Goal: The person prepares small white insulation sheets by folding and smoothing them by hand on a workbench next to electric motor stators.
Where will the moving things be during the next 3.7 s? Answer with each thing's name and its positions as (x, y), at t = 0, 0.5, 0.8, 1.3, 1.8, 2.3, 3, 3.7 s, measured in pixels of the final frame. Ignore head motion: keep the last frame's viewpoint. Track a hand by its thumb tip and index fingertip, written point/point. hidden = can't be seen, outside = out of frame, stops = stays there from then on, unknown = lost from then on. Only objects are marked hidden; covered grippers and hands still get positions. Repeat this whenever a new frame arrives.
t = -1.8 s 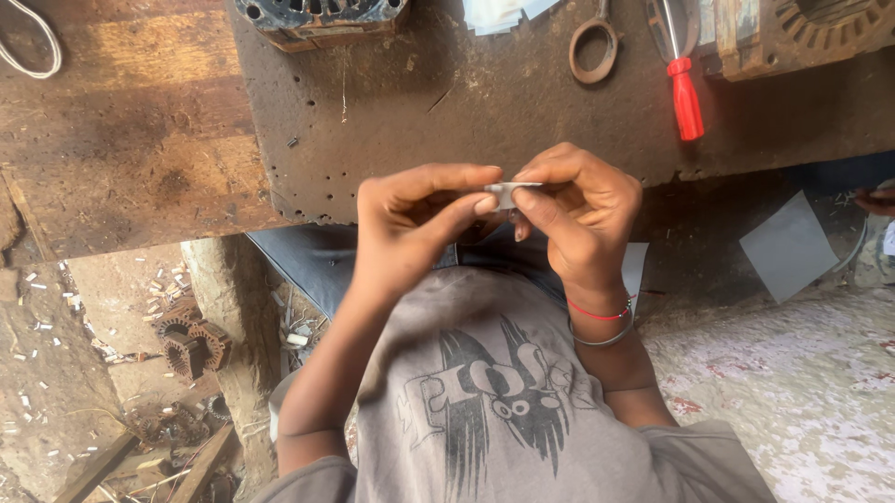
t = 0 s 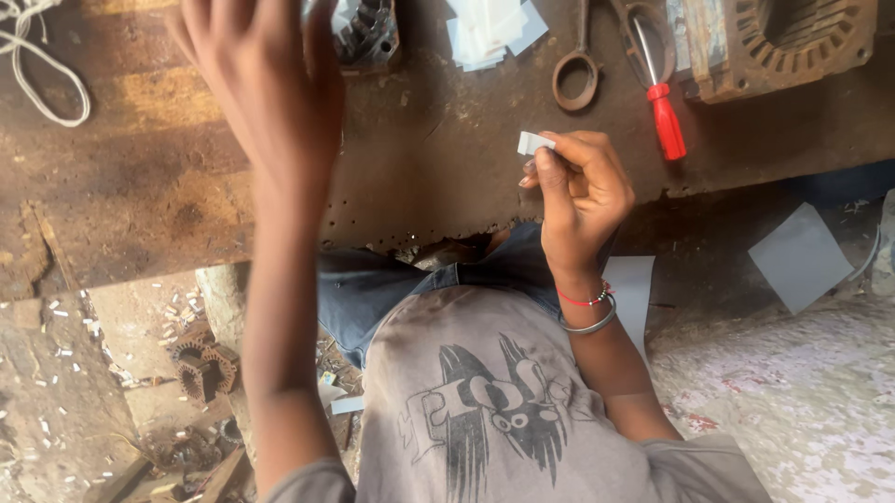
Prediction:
small folded white insulation sheet: (536, 144) (566, 139) (565, 139) hidden hidden hidden hidden hidden
small white insulation sheet: hidden (521, 107) (487, 211) (497, 202) (504, 213) (509, 212) (511, 214) (505, 234)
right hand: (546, 149)/(546, 141) (572, 153)/(575, 140) (571, 150)/(586, 141) (510, 212)/(520, 172) (514, 214)/(513, 198) (516, 212)/(514, 189) (517, 219)/(514, 196) (511, 234)/(506, 225)

